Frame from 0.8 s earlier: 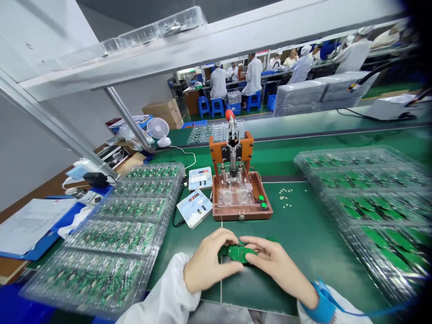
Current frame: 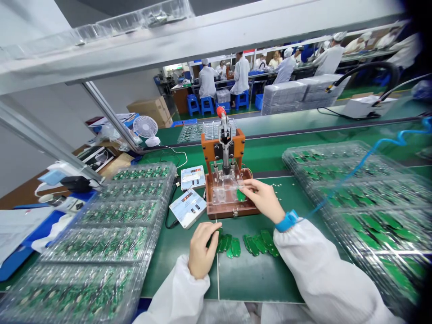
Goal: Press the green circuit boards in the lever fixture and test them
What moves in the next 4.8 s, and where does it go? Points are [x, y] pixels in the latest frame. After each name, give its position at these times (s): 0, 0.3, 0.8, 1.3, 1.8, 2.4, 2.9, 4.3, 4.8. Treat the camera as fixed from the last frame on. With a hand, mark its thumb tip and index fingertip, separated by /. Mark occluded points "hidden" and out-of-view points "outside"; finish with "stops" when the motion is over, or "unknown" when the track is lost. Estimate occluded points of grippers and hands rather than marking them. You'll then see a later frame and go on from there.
red-handled fixture lever: [221, 112] [221, 112] [221, 112] [221, 112] [221, 112] [218, 110] [225, 158] [231, 164] [232, 164]
small green circuit board: [219, 241] [217, 239] [221, 196] stops
left hand: [216, 231]/[221, 225] [218, 231]/[221, 229] [220, 193]/[221, 187] [221, 192]/[222, 188] [218, 192]/[218, 184] [238, 233]/[245, 226] [240, 233]/[244, 226] [196, 208]/[195, 181] [193, 213]/[191, 183]
right hand: [241, 187]/[239, 187] [235, 188]/[233, 187] [234, 188]/[234, 187] [234, 188]/[234, 188] [237, 184]/[236, 188] [216, 87]/[216, 107] [233, 166]/[217, 151] [233, 180]/[226, 162] [233, 180]/[226, 163]

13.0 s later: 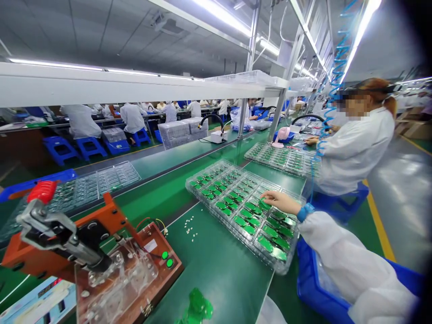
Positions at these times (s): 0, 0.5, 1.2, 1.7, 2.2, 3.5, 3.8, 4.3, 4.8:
red-handled fixture lever: [43, 192] [43, 192] [43, 192] [43, 192] [43, 192] [43, 192] [43, 192] [43, 192] outside
small green circuit board: hidden hidden hidden [198, 316] [199, 310] [141, 281] [140, 286] [134, 289] [134, 289]
small green circuit board: hidden hidden hidden outside outside [110, 313] [111, 316] [103, 320] [103, 320]
right hand: [260, 199]/[262, 199] [252, 193]/[255, 192] [269, 225]/[265, 223] [208, 319]/[201, 306] [198, 319]/[192, 308] [135, 294]/[135, 285] [137, 294]/[137, 288] [131, 211]/[126, 203] outside

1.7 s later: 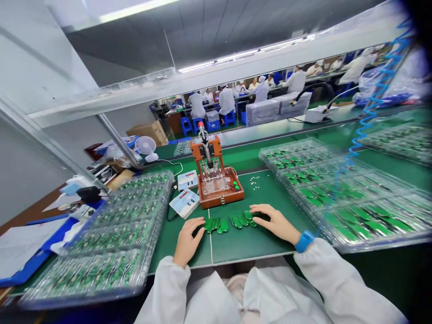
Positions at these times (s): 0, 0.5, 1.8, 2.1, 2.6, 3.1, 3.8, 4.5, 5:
red-handled fixture lever: [200, 125] [200, 125] [200, 125] [200, 125] [200, 125] [198, 126] [205, 152] stops
small green circuit board: [248, 215] [249, 216] [222, 184] [222, 186] [220, 184] [220, 184] [220, 184] hidden hidden
small green circuit board: [206, 226] [209, 226] [210, 186] stops
left hand: [202, 227]/[205, 224] [205, 230]/[207, 229] [211, 190]/[212, 187] [211, 191]/[212, 187] [215, 203]/[218, 199] [222, 211]/[225, 205] [221, 206]/[224, 206] [192, 205]/[192, 185] [192, 204]/[190, 184]
right hand: [253, 218]/[251, 215] [247, 218]/[245, 214] [219, 188]/[220, 185] [220, 188]/[220, 187] [226, 144]/[224, 140] [195, 117]/[188, 115] [212, 166]/[200, 155] stops

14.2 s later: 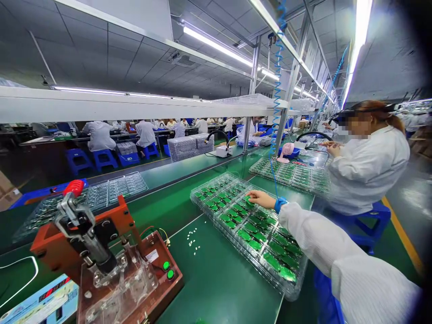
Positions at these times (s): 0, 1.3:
right hand: [245, 199]/[245, 197] [219, 273]/[225, 283]

